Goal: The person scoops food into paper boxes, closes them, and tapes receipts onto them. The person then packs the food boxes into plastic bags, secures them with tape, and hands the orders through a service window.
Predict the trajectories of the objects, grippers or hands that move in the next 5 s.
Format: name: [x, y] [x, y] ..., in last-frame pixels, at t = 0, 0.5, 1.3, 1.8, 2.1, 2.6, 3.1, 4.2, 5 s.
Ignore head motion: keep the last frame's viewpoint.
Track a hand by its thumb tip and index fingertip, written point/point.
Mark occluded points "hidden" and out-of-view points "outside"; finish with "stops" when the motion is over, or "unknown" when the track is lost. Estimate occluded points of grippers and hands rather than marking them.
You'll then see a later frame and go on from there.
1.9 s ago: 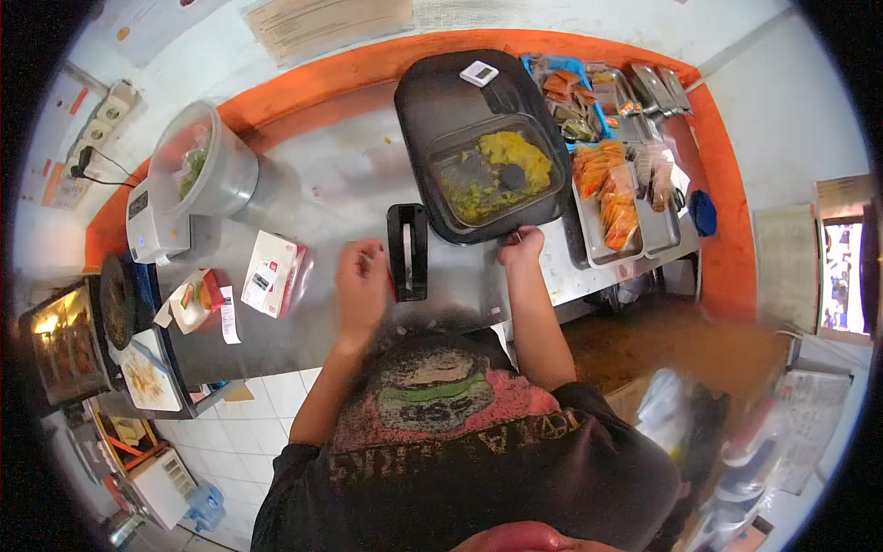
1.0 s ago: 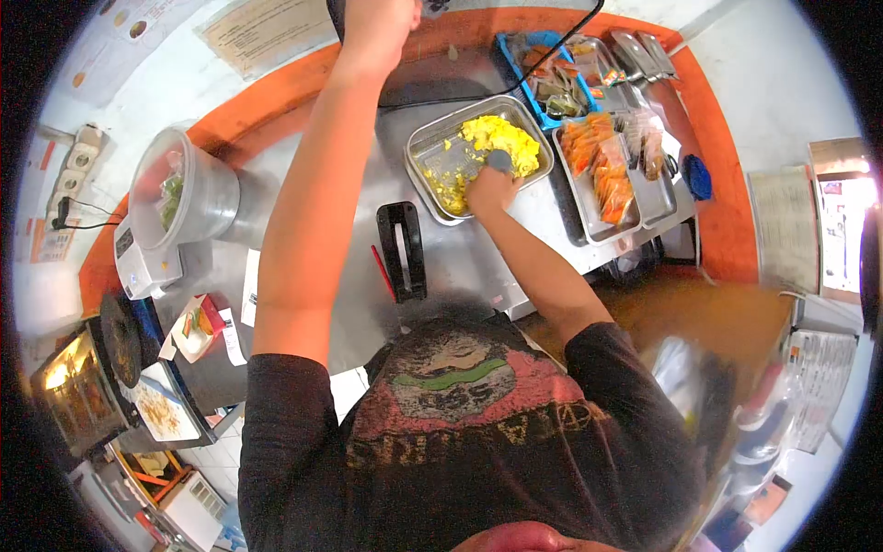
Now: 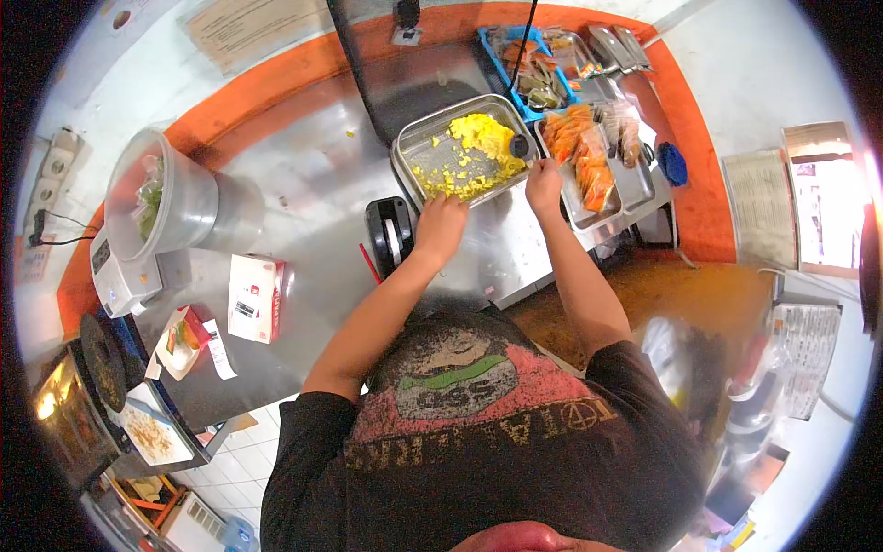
black serving scoop: [520, 148] [510, 148] [502, 168] [455, 161] [291, 293] [188, 336] [275, 227] [487, 164] [487, 164]
left hand: [457, 216]/[458, 213] [459, 215]/[461, 215] [461, 217]/[462, 215] [410, 293]/[412, 282] [252, 383]/[246, 377] [173, 443]/[170, 439] [155, 398]/[139, 394] [171, 377]/[170, 375] [182, 386]/[162, 375]
right hand: [538, 164]/[537, 164] [512, 169]/[514, 167] [510, 168]/[515, 172] [473, 167]/[480, 176] [282, 308]/[289, 310] [184, 360]/[185, 353] [245, 291]/[246, 291] [179, 335]/[180, 327] [203, 355]/[176, 339]

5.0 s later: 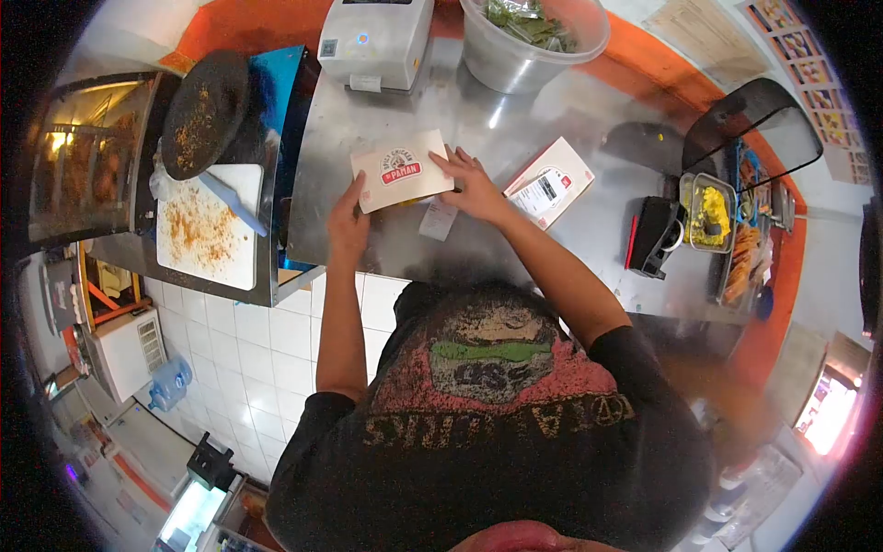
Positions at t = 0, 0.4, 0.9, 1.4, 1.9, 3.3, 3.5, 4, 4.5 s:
red and cream paper food box: [402, 172] [401, 170] [402, 169] [416, 170] [415, 169] [382, 171] [380, 169] [373, 181] [373, 181]
white printed receipt: [439, 219] [439, 219] [439, 219] [439, 219] [439, 219] [439, 219] [439, 219] [444, 204] [356, 186]
left hand: [375, 204]/[357, 171] [381, 211]/[365, 179] [395, 209]/[383, 173] [417, 198]/[420, 155] [416, 202]/[423, 158] [407, 189]/[356, 148] [408, 190]/[373, 151] [446, 201]/[433, 186] [350, 197]/[341, 182]
right hand: [448, 192]/[435, 152] [440, 195]/[432, 158] [446, 193]/[435, 169] [675, 261]/[680, 260] [668, 283]/[671, 280] [650, 243]/[653, 244] [665, 254]/[670, 257] [647, 275]/[646, 275] [576, 220]/[573, 215]

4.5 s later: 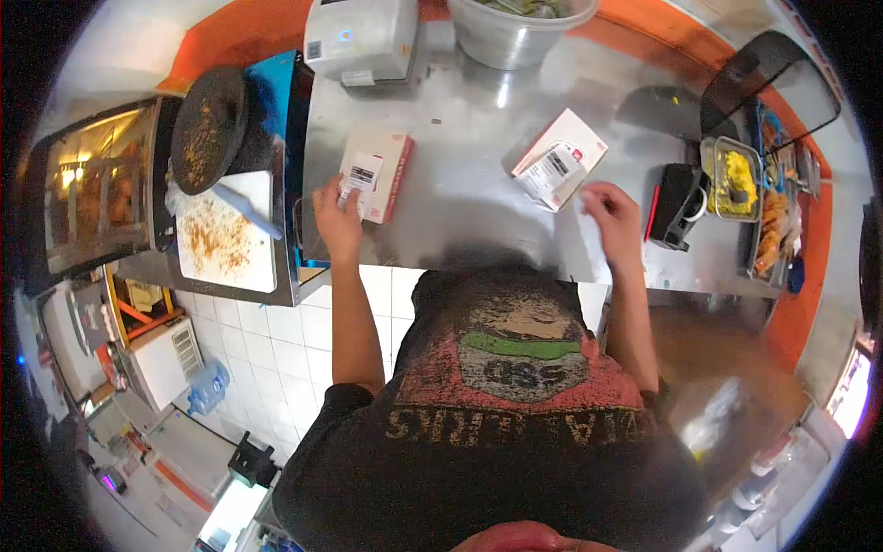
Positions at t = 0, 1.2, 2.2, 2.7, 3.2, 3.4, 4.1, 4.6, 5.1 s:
red and cream paper food box: [375, 175] [379, 165] [647, 332] [679, 426] stops
red and cream paper food box: [559, 159] [562, 155] [639, 411] [640, 481] [649, 477] stops
white printed receipt: [360, 181] [368, 178] [646, 343] [682, 426] [687, 431] stops
clear plastic carrier bag: hidden hidden hidden hidden hidden hidden [692, 448] [691, 453] [699, 501]
left hand: [353, 193]/[343, 179] [396, 199]/[358, 186] [636, 383]/[651, 364] [673, 448]/[687, 434] [697, 457]/[703, 457] [712, 449]/[717, 451] [696, 447]/[698, 446] [704, 451]/[703, 449] [714, 499]/[711, 494]
right hand: [586, 195]/[583, 190] [551, 160]/[584, 169] [640, 427]/[646, 426] [651, 483]/[637, 495] [648, 495]/[641, 499] [627, 504]/[622, 505] [610, 524]/[610, 523] [610, 523]/[611, 521] [639, 519]/[640, 517]

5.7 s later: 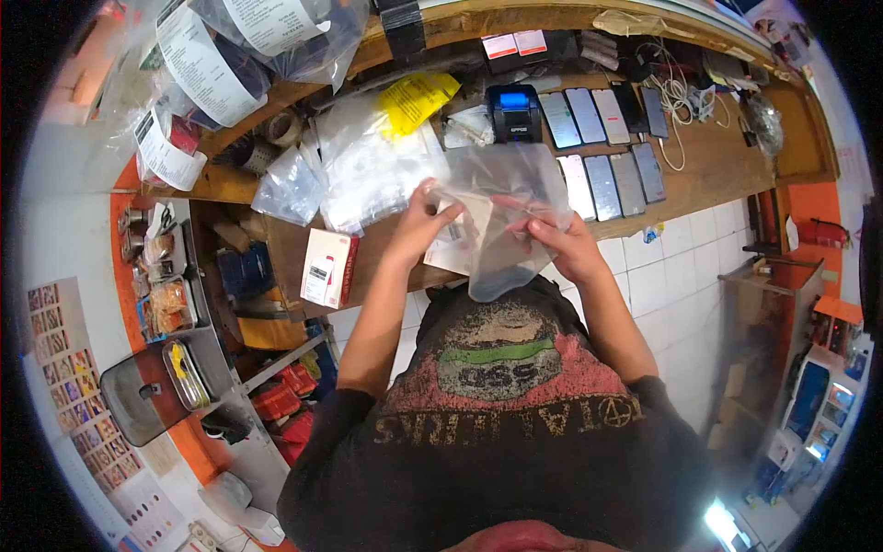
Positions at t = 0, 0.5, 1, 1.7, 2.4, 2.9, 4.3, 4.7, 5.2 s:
clear plastic carrier bag: [499, 214] [558, 207] [519, 188] [483, 225] [489, 223] [500, 222] [444, 217] [340, 266] [389, 268]
left hand: [447, 199]/[426, 178] [457, 187]/[462, 185] [444, 201]/[444, 192] [458, 227]/[471, 219] [428, 205]/[429, 200] [432, 218]/[414, 214] [406, 205]/[402, 189] [316, 266]/[313, 256] [373, 265]/[369, 254]
right hand: [532, 225]/[510, 223] [620, 219]/[599, 215] [613, 174]/[620, 169] [491, 235]/[488, 231] [529, 226]/[540, 226] [565, 204]/[586, 220] [459, 197]/[474, 174] [489, 254]/[459, 236] [480, 251]/[462, 219]

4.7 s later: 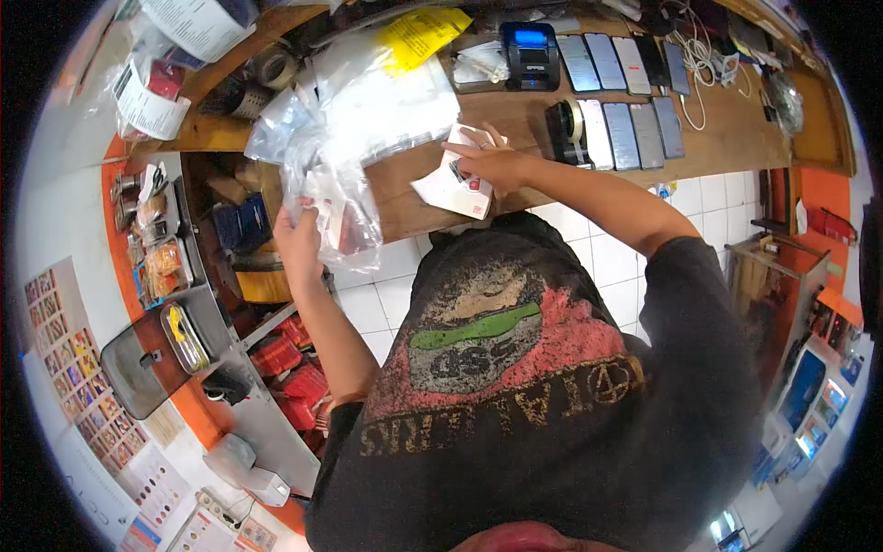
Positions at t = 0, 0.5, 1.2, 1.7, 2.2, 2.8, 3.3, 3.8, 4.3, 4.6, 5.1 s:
red and cream paper food box: [466, 172] [473, 162] [400, 189] [417, 184] [421, 190] [412, 179] [403, 167] [426, 186] stops
clear plastic carrier bag: [338, 207] [391, 210] [388, 226] [398, 214] [402, 209] [397, 192] [380, 181] [417, 194] [388, 206] [392, 205] [392, 217]
left hand: [311, 208]/[308, 198] [374, 206]/[370, 194] [343, 197]/[349, 196] [385, 223]/[379, 226] [356, 198]/[354, 206] [342, 206]/[334, 219] [309, 206]/[301, 220] [406, 226]/[389, 235] [383, 254]/[380, 253] [389, 251]/[384, 253] [405, 262]/[402, 261]
right hand: [501, 195]/[470, 175] [492, 192]/[473, 157] [412, 216]/[409, 180] [426, 220]/[417, 182] [442, 188]/[442, 186] [444, 169]/[454, 163] [461, 118]/[458, 110] [436, 84]/[425, 70] [360, 47]/[369, 27] [388, 32]/[397, 24] [370, 64]/[385, 56]

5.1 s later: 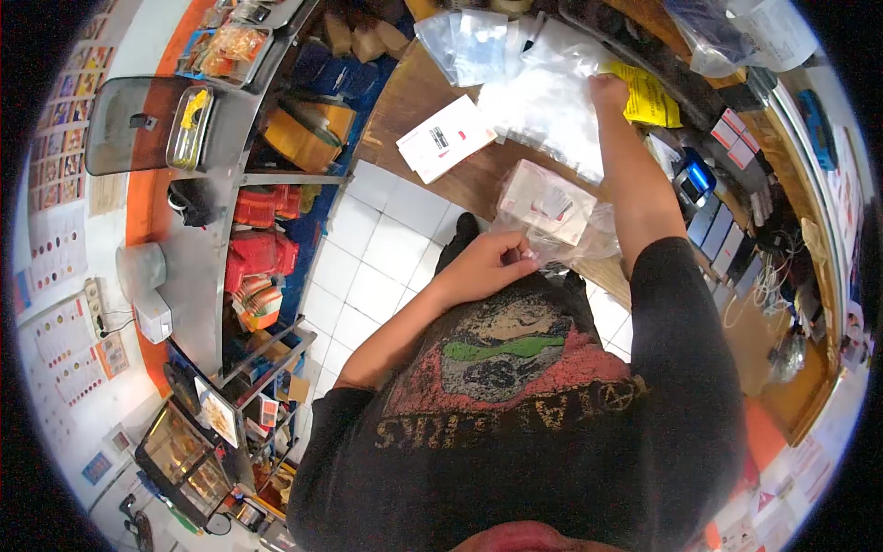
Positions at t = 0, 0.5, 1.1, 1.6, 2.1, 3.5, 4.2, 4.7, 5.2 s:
red and cream paper food box: [548, 203] [548, 203] [548, 203] [556, 209] [579, 211] [571, 211] hidden hidden hidden
clear plastic carrier bag: [555, 224] [565, 237] [568, 233] [569, 229] [600, 247] [597, 233] hidden hidden hidden
thin clear plastic glove: [568, 90] [615, 93] [595, 181] [573, 220] hidden hidden hidden hidden hidden
left hand: [535, 267]/[525, 261] [518, 273]/[505, 274] [527, 214]/[524, 214] [548, 210]/[537, 211] [585, 221]/[575, 222] [577, 218]/[580, 205] [695, 204]/[696, 185] [690, 199]/[687, 179] [680, 206]/[673, 185]
right hand: [588, 73]/[599, 78] [647, 92]/[651, 92] [603, 207]/[601, 200] [585, 260]/[588, 241] [637, 286]/[637, 280] [636, 222]/[643, 211] [743, 353]/[742, 352] [755, 354]/[753, 357] [772, 351]/[769, 355]

